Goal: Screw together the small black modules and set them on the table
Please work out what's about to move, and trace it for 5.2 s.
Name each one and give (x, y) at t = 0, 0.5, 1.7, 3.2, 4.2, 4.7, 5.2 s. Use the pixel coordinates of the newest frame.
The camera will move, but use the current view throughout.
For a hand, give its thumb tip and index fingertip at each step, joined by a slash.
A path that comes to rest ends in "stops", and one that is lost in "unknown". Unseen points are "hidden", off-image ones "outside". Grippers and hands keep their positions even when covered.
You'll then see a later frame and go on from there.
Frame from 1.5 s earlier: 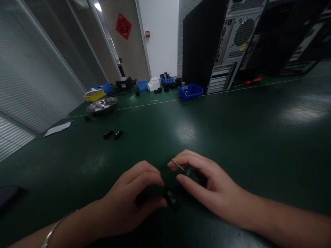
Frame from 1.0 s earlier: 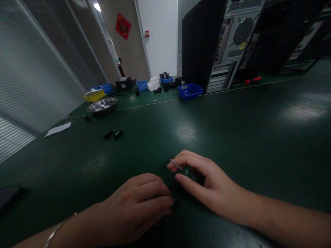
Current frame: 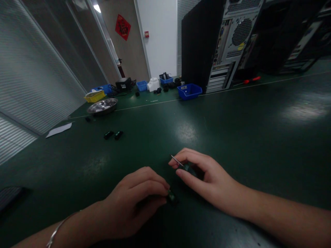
small screwdriver with dark handle: (188, 169) (187, 167) (187, 168) (180, 174) stops
small black module: (172, 198) (151, 167) hidden (100, 137) stops
small black module: (109, 135) (109, 135) (109, 135) (156, 174) (157, 173) (158, 174) (160, 175)
left hand: (161, 197)/(172, 197) (146, 169)/(155, 164) (106, 136)/(105, 134) (155, 178)/(159, 173) (154, 175)/(160, 171) (155, 177)/(160, 173) (157, 179)/(160, 175)
right hand: (178, 170)/(171, 169) (177, 169)/(169, 168) (177, 169)/(170, 170) (183, 176)/(168, 177) (180, 173)/(175, 176) stops

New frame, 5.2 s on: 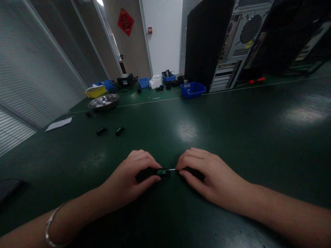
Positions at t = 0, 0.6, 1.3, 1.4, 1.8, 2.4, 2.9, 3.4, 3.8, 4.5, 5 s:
small black module: (163, 173) (162, 172) (162, 172) (160, 174) (163, 183) (161, 174) (162, 174) stops
left hand: (158, 176)/(162, 172) (157, 176)/(162, 172) (148, 171)/(169, 164) (149, 174)/(171, 170) (156, 182)/(163, 178) (155, 176)/(163, 172) (158, 179)/(164, 174) (157, 178)/(164, 174) (158, 181)/(167, 175) (147, 174)/(172, 176) (156, 178)/(163, 175)
right hand: (183, 171)/(178, 175) (182, 170)/(177, 175) (183, 166)/(177, 169) (183, 166)/(177, 168) (183, 168)/(178, 171) (183, 173)/(179, 177) (184, 173)/(180, 178) (184, 171)/(179, 176) (181, 174)/(177, 179) (183, 170)/(177, 174) (183, 174)/(179, 179)

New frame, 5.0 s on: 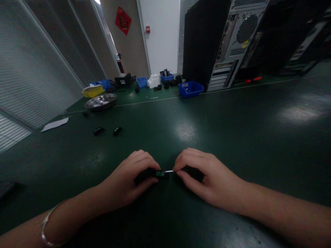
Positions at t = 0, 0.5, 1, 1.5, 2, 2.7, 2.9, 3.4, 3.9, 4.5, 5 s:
small screwdriver with dark handle: (183, 170) (185, 172) (185, 173) (182, 172) (184, 164) (183, 168) (183, 167) (183, 167) (183, 165) (183, 174) (183, 177)
left hand: (154, 177)/(161, 174) (155, 178)/(161, 174) (156, 180)/(162, 176) (155, 181)/(162, 173) (157, 188)/(162, 168) (157, 185)/(167, 163) (152, 184)/(169, 166) (155, 180)/(163, 165) (148, 177)/(171, 172) (158, 181)/(159, 176) (160, 187)/(161, 180)
right hand: (181, 173)/(178, 178) (184, 173)/(181, 179) (184, 176)/(181, 181) (180, 175)/(176, 180) (184, 166)/(179, 170) (181, 169)/(178, 174) (181, 168)/(178, 174) (181, 169)/(177, 174) (181, 167)/(176, 170) (181, 174)/(178, 180) (180, 178)/(177, 183)

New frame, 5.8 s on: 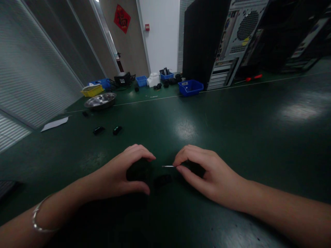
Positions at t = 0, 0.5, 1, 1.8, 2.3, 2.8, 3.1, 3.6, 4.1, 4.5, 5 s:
small screwdriver with dark handle: (182, 166) (182, 166) (182, 166) (182, 169) (182, 178) (182, 178) (182, 174) (183, 173) (182, 176) stops
small black module: (163, 180) (163, 180) (163, 180) (163, 180) (166, 182) (165, 181) (163, 175) (109, 125) (107, 129) stops
tiny green circuit board: hidden (152, 169) (150, 159) (163, 179) hidden hidden hidden hidden hidden hidden hidden
left hand: (149, 191)/(156, 162) (144, 168)/(151, 170) (143, 162)/(147, 160) (154, 177)/(163, 178) (158, 187)/(164, 184) (158, 183)/(160, 187) (155, 178)/(158, 180) (108, 128)/(106, 128) (107, 131)/(104, 131) (112, 129)/(111, 124) (116, 135)/(119, 131)
right hand: (180, 168)/(176, 172) (180, 168)/(176, 173) (180, 170)/(176, 173) (178, 170)/(173, 174) (176, 182)/(169, 183) (179, 179)/(175, 184) (179, 174)/(173, 178) (179, 174)/(172, 178) (178, 177)/(172, 182) (178, 179)/(170, 183) (178, 180)/(168, 182)

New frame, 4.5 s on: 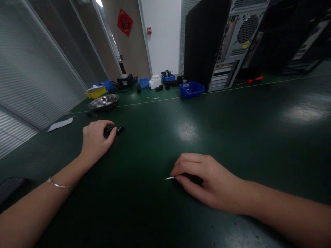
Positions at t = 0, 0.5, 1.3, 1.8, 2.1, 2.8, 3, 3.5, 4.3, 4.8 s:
small screwdriver with dark handle: (183, 176) (183, 177) (185, 164) (184, 168) (184, 168) (184, 173) (184, 171) stops
small black module: (121, 130) (120, 131) (162, 166) (163, 168) (163, 169) (166, 173) (165, 171) (165, 171) (164, 169) (162, 169)
left hand: (116, 129)/(114, 125) (120, 135)/(122, 132) (152, 168)/(160, 169) (158, 176)/(161, 166) (157, 175)/(164, 170) (158, 177)/(166, 172) (157, 177)/(166, 173) (156, 174)/(165, 171) (155, 172)/(164, 169) (153, 169)/(165, 167)
right hand: (179, 178)/(171, 181) (179, 178)/(170, 180) (181, 165)/(170, 165) (181, 167)/(170, 169) (182, 168)/(171, 169) (180, 171)/(170, 172) (180, 170)/(169, 171) (180, 169)/(171, 172) (180, 169)/(171, 172) (181, 169)/(171, 169)

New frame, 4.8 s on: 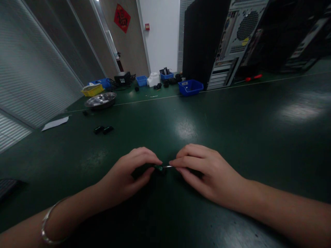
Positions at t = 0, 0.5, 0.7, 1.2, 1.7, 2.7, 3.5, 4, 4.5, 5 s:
small screwdriver with dark handle: (182, 168) (182, 168) (182, 168) (183, 173) (184, 174) (181, 176) (184, 164) (184, 167) (185, 173) (181, 173)
small black module: (160, 169) (158, 178) (157, 181) (160, 174) (162, 176) (163, 177) (161, 182) (161, 176) stops
left hand: (152, 169)/(164, 166) (149, 177)/(161, 188) (160, 191)/(164, 174) (153, 177)/(161, 174) (156, 180)/(163, 176) (156, 182)/(161, 175) (160, 187)/(167, 181) (154, 179)/(155, 176) (156, 179)/(155, 177) (156, 181)/(159, 175)
right hand: (180, 168)/(170, 169) (180, 168)/(169, 170) (180, 168)/(170, 170) (180, 173)/(171, 175) (180, 173)/(171, 176) (178, 175)/(168, 178) (180, 165)/(173, 169) (179, 166)/(172, 169) (180, 173)/(173, 175) (177, 172)/(168, 173)

